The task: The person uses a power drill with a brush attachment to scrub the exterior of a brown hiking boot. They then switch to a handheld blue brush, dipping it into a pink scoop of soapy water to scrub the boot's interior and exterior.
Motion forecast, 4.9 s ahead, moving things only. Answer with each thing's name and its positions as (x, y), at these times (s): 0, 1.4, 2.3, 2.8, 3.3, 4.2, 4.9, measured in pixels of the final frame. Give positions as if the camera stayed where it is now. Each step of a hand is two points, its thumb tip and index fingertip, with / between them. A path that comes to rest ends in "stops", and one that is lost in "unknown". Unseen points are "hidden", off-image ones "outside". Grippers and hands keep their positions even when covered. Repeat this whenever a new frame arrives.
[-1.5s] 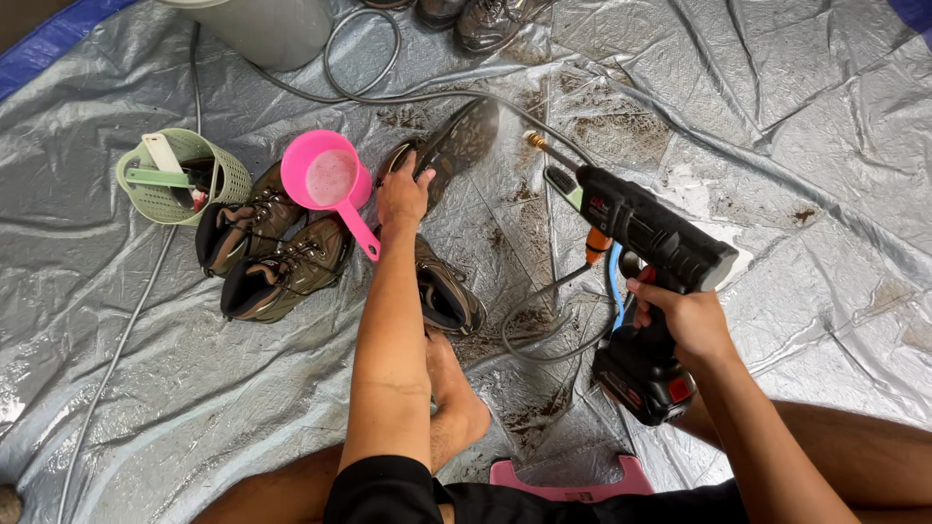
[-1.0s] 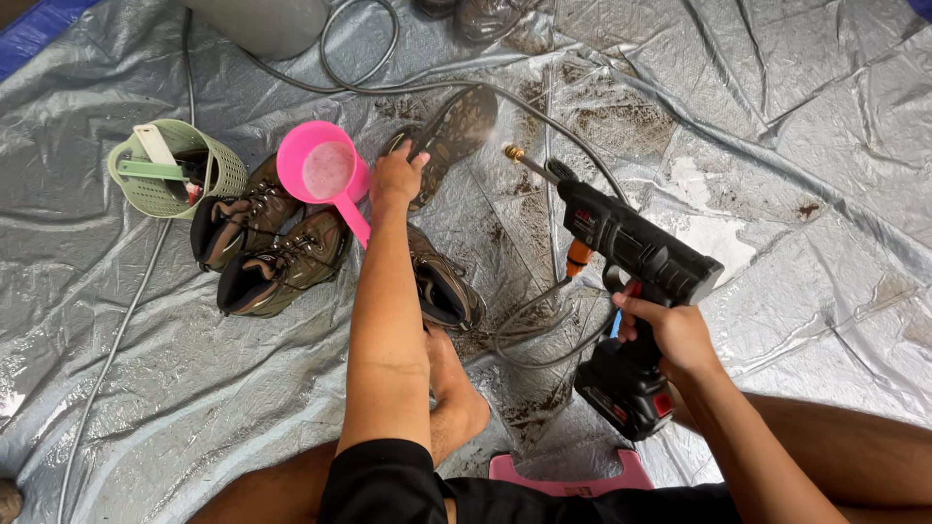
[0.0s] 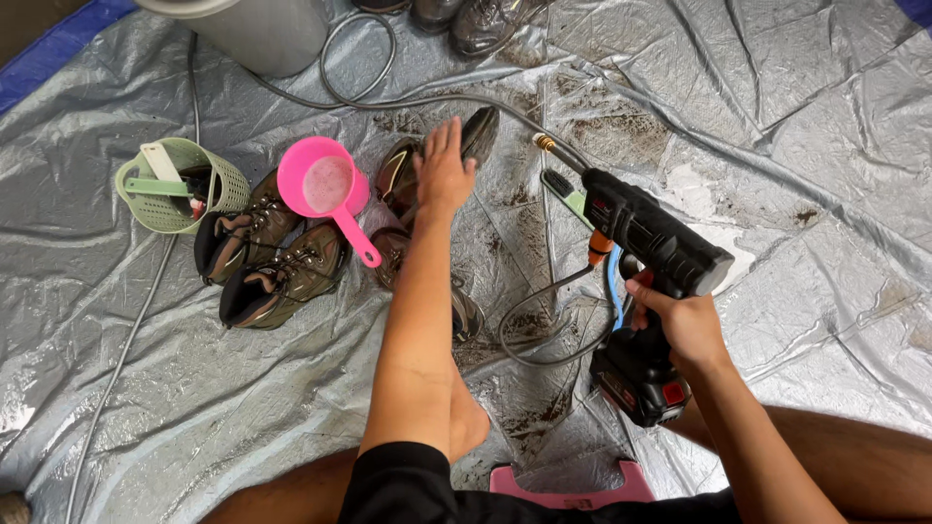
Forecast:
black cordless pressure washer gun: (652, 247) (644, 275) (677, 285) (670, 287) (664, 290) (655, 288) (674, 271)
left hand: (470, 159)/(455, 116) (491, 215)/(477, 163) (496, 220)/(481, 165) (497, 220)/(481, 168) (497, 217)/(482, 167) (436, 211)/(432, 182) (443, 227)/(447, 198)
right hand: (627, 285)/(634, 290) (616, 296)/(622, 301) (649, 321)/(655, 326) (644, 325)/(652, 330) (638, 325)/(643, 332) (633, 325)/(639, 332) (648, 306)/(654, 312)

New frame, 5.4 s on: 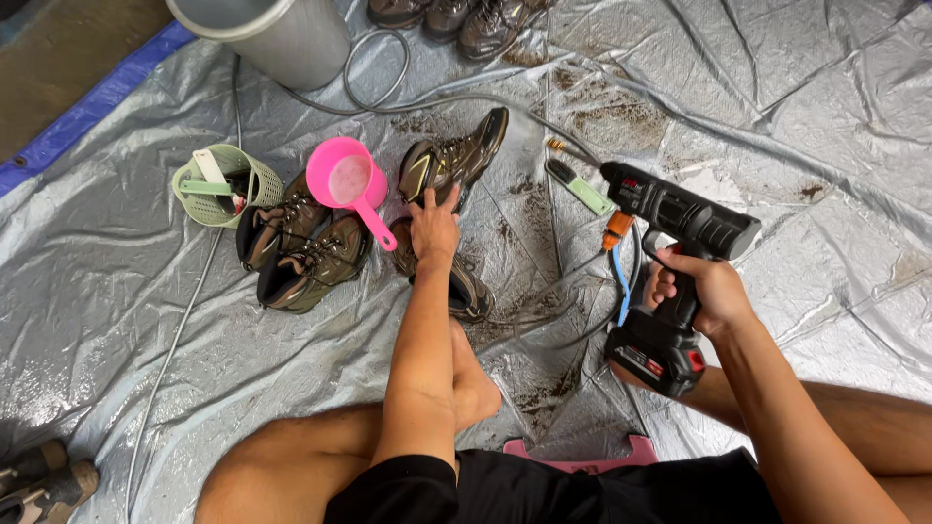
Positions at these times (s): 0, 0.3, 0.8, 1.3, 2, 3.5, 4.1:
black cordless pressure washer gun: (679, 221) (676, 221) (659, 236) (637, 227) (614, 237) (660, 210) (650, 243)
right hand: (653, 252)/(660, 256) (654, 256)/(662, 263) (643, 273)/(652, 279) (620, 265)/(627, 269) (610, 275)/(619, 278) (652, 256)/(663, 261) (655, 286)/(673, 299)

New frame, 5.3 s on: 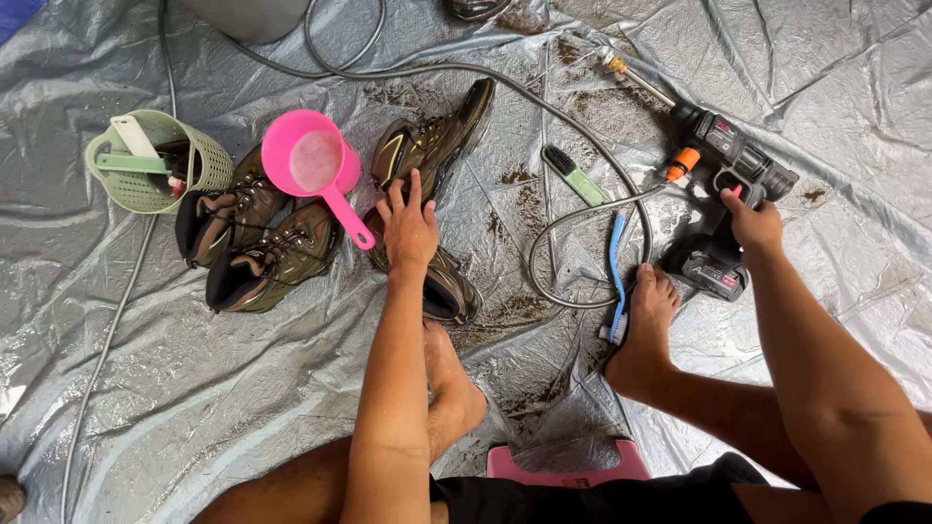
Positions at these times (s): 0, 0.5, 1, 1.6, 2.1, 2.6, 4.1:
brown hiking boot: (434, 141) (439, 147) (502, 149) (504, 164) stops
blue long-handled brush: (617, 277) (625, 291) (655, 182) (509, 158) (489, 200) (486, 136) (413, 148)
pink plastic scoop: (310, 157) (310, 157) (310, 157) (310, 157) (310, 157) (309, 143) (393, 149)
left hand: (428, 204)/(415, 170) (428, 191)/(402, 151) (498, 185)/(481, 176) (434, 157)/(438, 149) (454, 214)/(451, 184) (347, 191)/(315, 181) (397, 209)/(403, 217)
right hand: (724, 188)/(740, 198) (610, 243)/(626, 224) (713, 148)/(725, 145) (619, 149)/(576, 140) (523, 218)/(510, 209) (516, 160)/(508, 142) (433, 158)/(435, 155)

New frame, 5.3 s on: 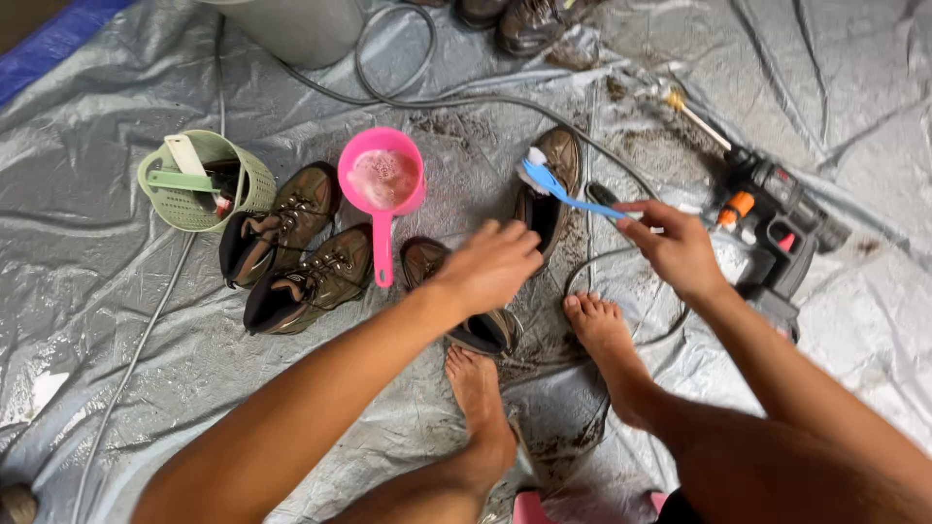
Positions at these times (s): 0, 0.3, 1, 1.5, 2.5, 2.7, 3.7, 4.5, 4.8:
brown hiking boot: (546, 196) (546, 196) (551, 206) (513, 208) stops
blue long-handled brush: (575, 199) (597, 197) (615, 205) (613, 240) (557, 233) (549, 232) (531, 233) (535, 220) (554, 217)
left hand: (521, 273)/(528, 266) (532, 225)/(537, 209) (541, 213)/(539, 210) (495, 181)/(496, 186) (507, 219)/(503, 217) (517, 215)/(509, 210) (501, 224)/(509, 206) (535, 260)/(490, 197) (542, 251)/(492, 195)
right hand: (622, 223)/(617, 206) (644, 226)/(642, 208) (658, 233)/(651, 213) (661, 263)/(646, 247) (554, 244)/(545, 233) (565, 236)/(559, 232) (544, 247)/(548, 245) (570, 223)/(569, 219) (597, 235)/(593, 232)

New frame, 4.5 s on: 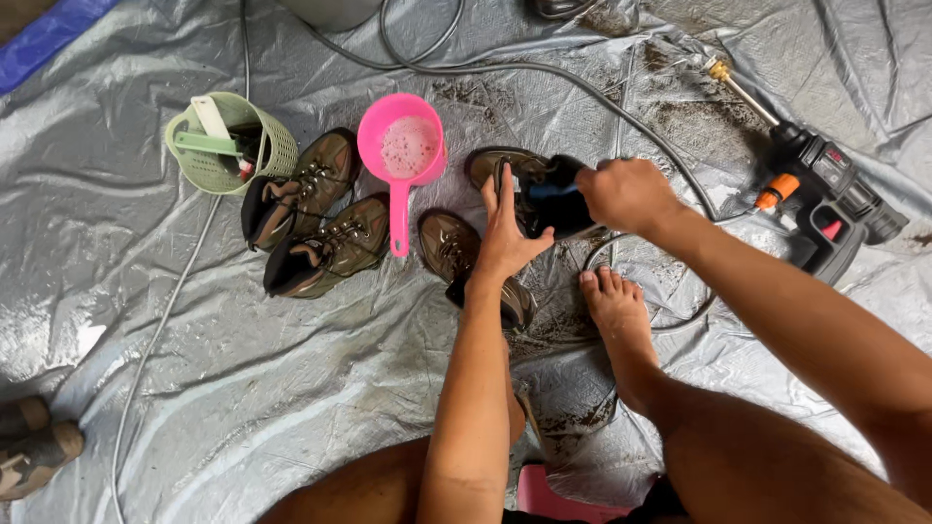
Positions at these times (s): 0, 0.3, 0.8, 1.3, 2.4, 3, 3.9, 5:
brown hiking boot: (533, 188) (532, 184) (535, 189) (530, 186) (532, 188) (536, 191) (539, 185) (563, 138)
blue long-handled brush: (553, 189) (574, 187) (562, 185) (548, 189) (562, 202) (562, 190) (586, 209) (564, 202)
left hand: (551, 231)/(507, 163) (558, 222)/(509, 161) (559, 227)/(513, 161) (557, 234)/(525, 161) (560, 229)/(517, 165) (559, 227)/(520, 162) (575, 208)/(555, 197) (562, 161)/(544, 145)
right hand: (589, 194)/(589, 189) (617, 206)/(613, 204) (586, 192)/(584, 188) (555, 204)/(553, 191) (586, 220)/(592, 215) (586, 209)/(585, 204) (620, 217)/(617, 210) (590, 216)/(585, 212)

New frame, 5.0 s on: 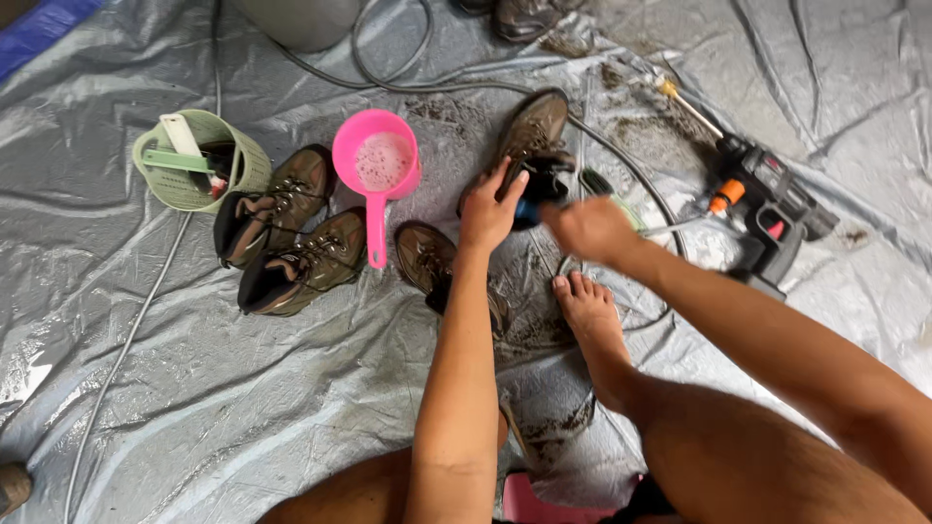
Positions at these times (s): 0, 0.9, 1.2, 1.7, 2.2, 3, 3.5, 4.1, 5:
brown hiking boot: (527, 153) (519, 168) (505, 174) (520, 139) (493, 141) (596, 167) (596, 152) (528, 131) (510, 179)
blue long-handled brush: (532, 213) (552, 207) (522, 188) (546, 167) (526, 170) (629, 203) (609, 220) (575, 175) (429, 155)
left hand: (527, 174)/(510, 159) (507, 198)/(496, 194) (536, 223)/(521, 207) (523, 188)/(513, 165) (518, 207)/(487, 175) (605, 209)/(581, 186) (595, 188)/(584, 166) (525, 179)/(508, 164) (510, 213)/(488, 220)
right hand: (555, 225)/(551, 221) (587, 210)/(581, 211) (527, 186)/(526, 186) (564, 169)/(555, 169) (567, 176)/(546, 165) (653, 217)/(654, 212) (621, 235)/(613, 221) (606, 189)/(596, 189) (460, 163)/(456, 145)

